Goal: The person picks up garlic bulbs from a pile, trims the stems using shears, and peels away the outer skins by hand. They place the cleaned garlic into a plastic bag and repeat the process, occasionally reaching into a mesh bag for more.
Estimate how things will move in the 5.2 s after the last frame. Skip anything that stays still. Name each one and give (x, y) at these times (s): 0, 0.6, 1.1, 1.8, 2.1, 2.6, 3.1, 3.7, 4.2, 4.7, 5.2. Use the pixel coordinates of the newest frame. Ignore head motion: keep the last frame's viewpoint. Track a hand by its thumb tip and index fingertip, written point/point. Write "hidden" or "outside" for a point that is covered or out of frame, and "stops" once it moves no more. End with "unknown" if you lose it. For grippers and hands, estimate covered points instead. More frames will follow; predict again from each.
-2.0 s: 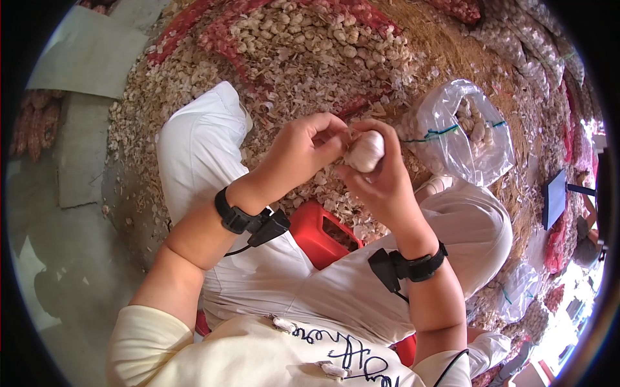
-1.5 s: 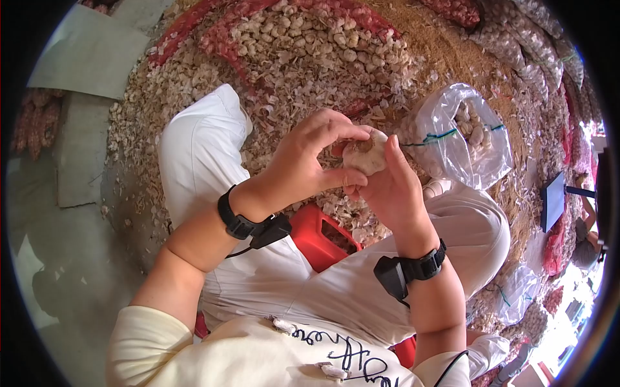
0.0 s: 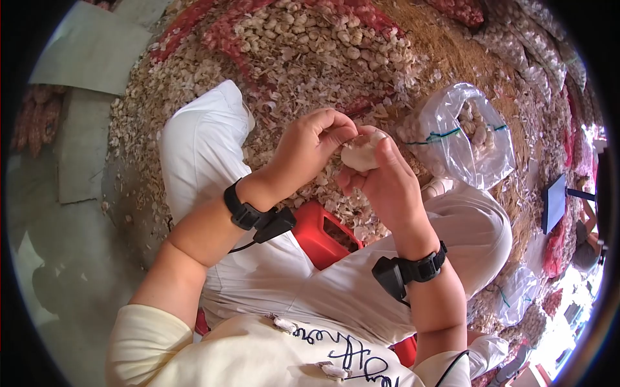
white garlic bulb: (362, 152) (364, 157) (368, 159) (366, 160) (376, 154) (371, 163) (378, 142) (374, 144) (381, 141) (491, 143) hidden
left hand: (352, 132)/(350, 130) (356, 142)/(352, 137) (361, 160)/(357, 148) (349, 157)/(357, 149) (357, 150)/(362, 131) (359, 157)/(362, 150) (362, 160)/(372, 120) (361, 149)/(353, 127) (355, 147)/(360, 136) (355, 139)/(358, 126) (307, 145)/(309, 142)
right hand: (391, 137)/(354, 132) (389, 138)/(354, 132) (392, 142)/(357, 135) (384, 141)/(361, 136) (399, 135)/(370, 123) (388, 141)/(360, 132) (366, 163)/(379, 108) (359, 161)/(375, 112) (377, 161)/(393, 115) (513, 154)/(494, 136) (469, 144)/(456, 128)

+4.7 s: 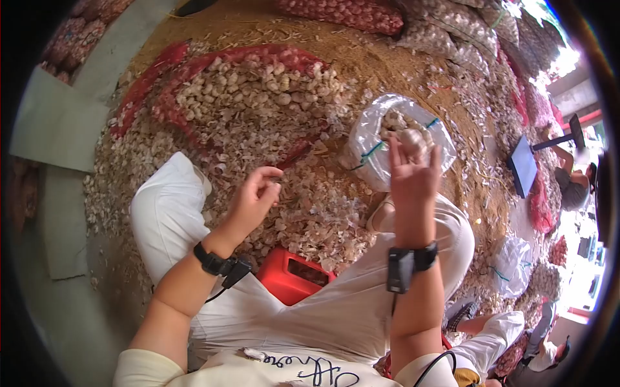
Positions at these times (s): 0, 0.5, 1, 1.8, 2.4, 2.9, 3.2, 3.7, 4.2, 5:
red and yellow handled shears: hidden (254, 183) (255, 189) (282, 170) (327, 180) (332, 150) (329, 151) (345, 162) (300, 201) (290, 187)
white garlic bulb: hidden hidden hidden hidden hidden (284, 95) (282, 100) (284, 125) (262, 196) (256, 183)
left hand: (278, 185)/(280, 173) (257, 197)/(258, 194) (254, 205)/(246, 197) (281, 185)/(281, 191) (258, 146)/(251, 143) (277, 110)/(283, 100) (281, 110)/(284, 102) (282, 108)/(298, 120) (267, 207)/(272, 176) (253, 193)/(275, 166)
right hand: (436, 145)/(413, 136) (377, 156)/(366, 145) (352, 162)/(349, 153) (323, 176)/(330, 157) (312, 184)/(312, 175) (330, 162)/(326, 179) (323, 167)/(324, 179) (328, 166)/(330, 161) (276, 204)/(280, 189) (270, 198)/(275, 174)

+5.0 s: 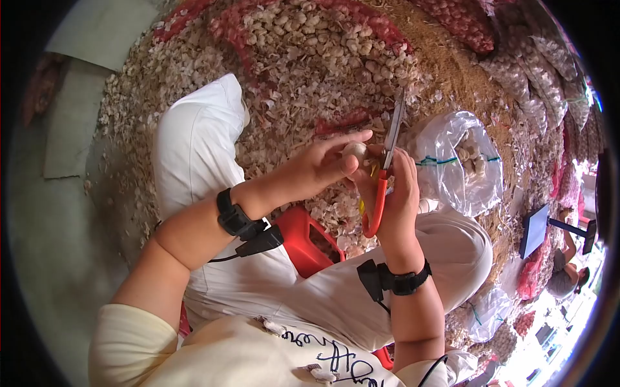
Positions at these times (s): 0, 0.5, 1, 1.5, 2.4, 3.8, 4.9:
red and yellow handled shears: (385, 172) (400, 166) (388, 175) (379, 180) (377, 176) hidden (326, 102)
white garlic bulb: (355, 153) (365, 180) (339, 125) (338, 125) (346, 133) (352, 144) (368, 161)
left hand: (356, 167)/(366, 138) (369, 201)/(369, 162) (321, 109)/(345, 98) (329, 112)/(348, 110) (339, 129)/(354, 117) (350, 142)/(360, 136) (359, 156)/(376, 142)
right hand: (356, 174)/(375, 151) (384, 162)/(386, 155) (368, 179)/(385, 152) (372, 189)/(380, 154) (373, 185)/(381, 155) (372, 154)/(388, 130) (392, 164)/(363, 154)

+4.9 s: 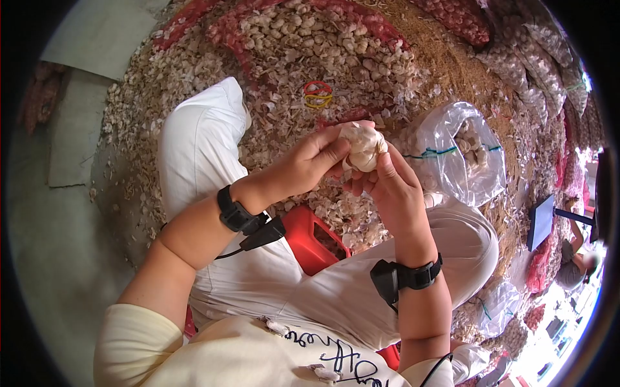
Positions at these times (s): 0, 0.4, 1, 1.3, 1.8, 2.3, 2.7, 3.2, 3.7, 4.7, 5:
white garlic bulb: (363, 148) (375, 148) (369, 152) (362, 161) (358, 167) (359, 158) (355, 164) (354, 162) (355, 164) (360, 163) (358, 148)
left hand: (353, 144)/(371, 131) (347, 136)/(359, 115) (359, 169)/(359, 137) (347, 148)/(358, 139) (358, 152)/(370, 152) (360, 160)/(369, 129) (333, 121)/(345, 127) (359, 173)/(360, 152) (326, 112)/(336, 113) (357, 168)/(358, 138) (345, 124)/(367, 132)
right hand: (388, 151)/(359, 143) (400, 152)/(369, 133) (369, 161)/(367, 130) (368, 169)/(369, 138) (361, 163)/(360, 149) (359, 166)/(362, 143) (355, 168)/(354, 150) (349, 174)/(359, 151) (347, 179)/(354, 152) (353, 175)/(364, 146) (347, 174)/(369, 137)

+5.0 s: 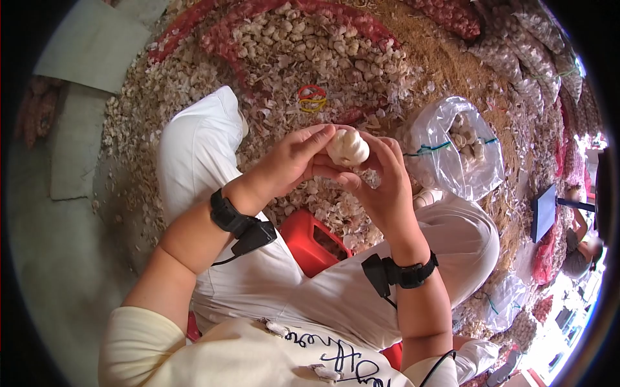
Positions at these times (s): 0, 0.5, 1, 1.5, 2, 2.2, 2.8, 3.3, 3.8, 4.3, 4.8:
red and yellow handled shears: (312, 98) (312, 98) (312, 98) (317, 94) (324, 105) (354, 105) (423, 152) (433, 157) (459, 162) (437, 125) (441, 134)
white garlic bulb: (347, 148) (421, 135) hidden hidden hidden hidden hidden hidden hidden hidden hidden
left hand: (331, 125)/(356, 132) (336, 135)/(346, 134) (316, 161)/(321, 161) (309, 107)/(309, 96) (312, 120)/(302, 116) (356, 132)/(346, 135) (495, 196)/(488, 175) unknown
right hand: (338, 175)/(357, 137) (434, 141)/(413, 131) (416, 148)/(407, 135) (411, 166)/(406, 153) (408, 161)/(404, 149) (397, 167)/(404, 149) (401, 146)/(406, 144) (412, 147)/(411, 134) (432, 161)/(430, 144) (425, 145)/(415, 143) (430, 153)/(417, 151)

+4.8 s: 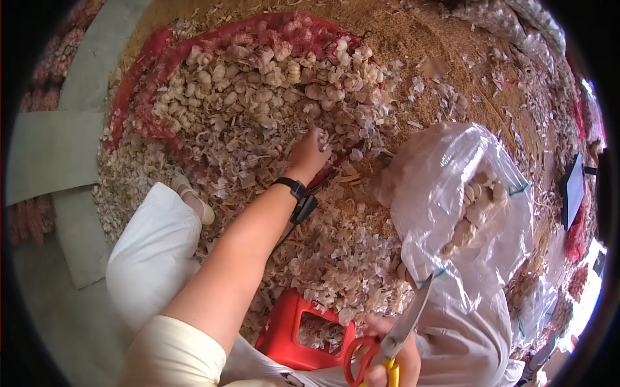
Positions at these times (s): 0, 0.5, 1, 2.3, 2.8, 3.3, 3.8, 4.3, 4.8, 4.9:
red and yellow handled shears: (389, 350) hidden outside outside outside outside outside outside outside outside
white garlic bulb: (321, 140) (276, 294) (194, 365) (204, 354) (200, 347) (214, 344) (211, 339) (224, 342) (223, 333) (231, 338)
left hand: (332, 152)/(323, 134) (243, 286)/(294, 248) (187, 386)/(197, 338) (200, 372)/(204, 328) (200, 366)/(196, 320) (228, 359)/(202, 327) (229, 343)/(192, 331) (241, 350)/(207, 331) (236, 354)/(216, 314) (232, 356)/(224, 313)
right hand: (368, 367)/(369, 323) outside/(335, 367) (294, 382)/(277, 377) (288, 368)/(278, 358) (284, 370)/(273, 363) (281, 366)/(277, 354) (281, 361)/(280, 346) (285, 356)/(285, 342) (278, 357)/(285, 347) (277, 359)/(285, 351)

